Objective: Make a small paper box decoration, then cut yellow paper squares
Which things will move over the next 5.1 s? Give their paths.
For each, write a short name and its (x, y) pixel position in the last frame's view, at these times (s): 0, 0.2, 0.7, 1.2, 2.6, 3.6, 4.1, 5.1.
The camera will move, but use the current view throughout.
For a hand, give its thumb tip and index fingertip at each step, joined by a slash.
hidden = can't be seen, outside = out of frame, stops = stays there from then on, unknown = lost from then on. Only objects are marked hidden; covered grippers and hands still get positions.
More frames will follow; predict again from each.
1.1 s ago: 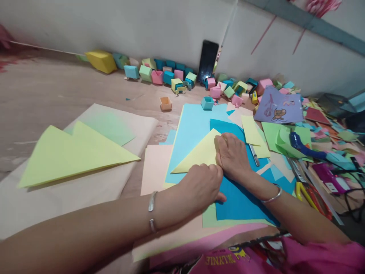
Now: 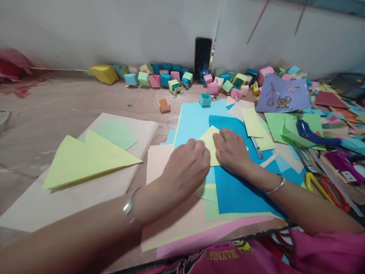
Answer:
pale yellow folded paper: (210, 146) (212, 148) (218, 148) (223, 147) (219, 158) (220, 144) stops
left hand: (200, 159)/(196, 165) (211, 150)/(213, 145) (208, 153)/(214, 140) (207, 152)/(215, 140) (200, 151)/(210, 153) (205, 150)/(202, 150) (205, 149)/(204, 136) (224, 189)/(220, 153)
right hand: (219, 145)/(215, 138) (217, 145)/(214, 137) (240, 148)/(231, 138) (253, 168)/(246, 161) (252, 167)/(247, 171) (247, 162)/(246, 166) (246, 162)/(247, 164) (241, 170)/(233, 161)

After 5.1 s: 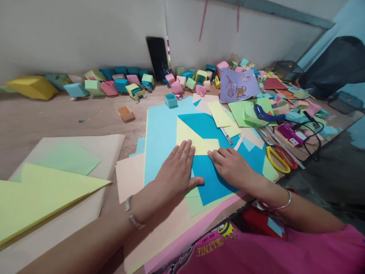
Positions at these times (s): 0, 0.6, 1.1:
pale yellow folded paper: (192, 140) (194, 140) (184, 143)
left hand: (205, 183)/(195, 151) (215, 148)/(218, 137) (204, 144)/(204, 132)
right hand: (216, 161)/(208, 155) (220, 162)/(214, 156) (237, 153)/(227, 148)

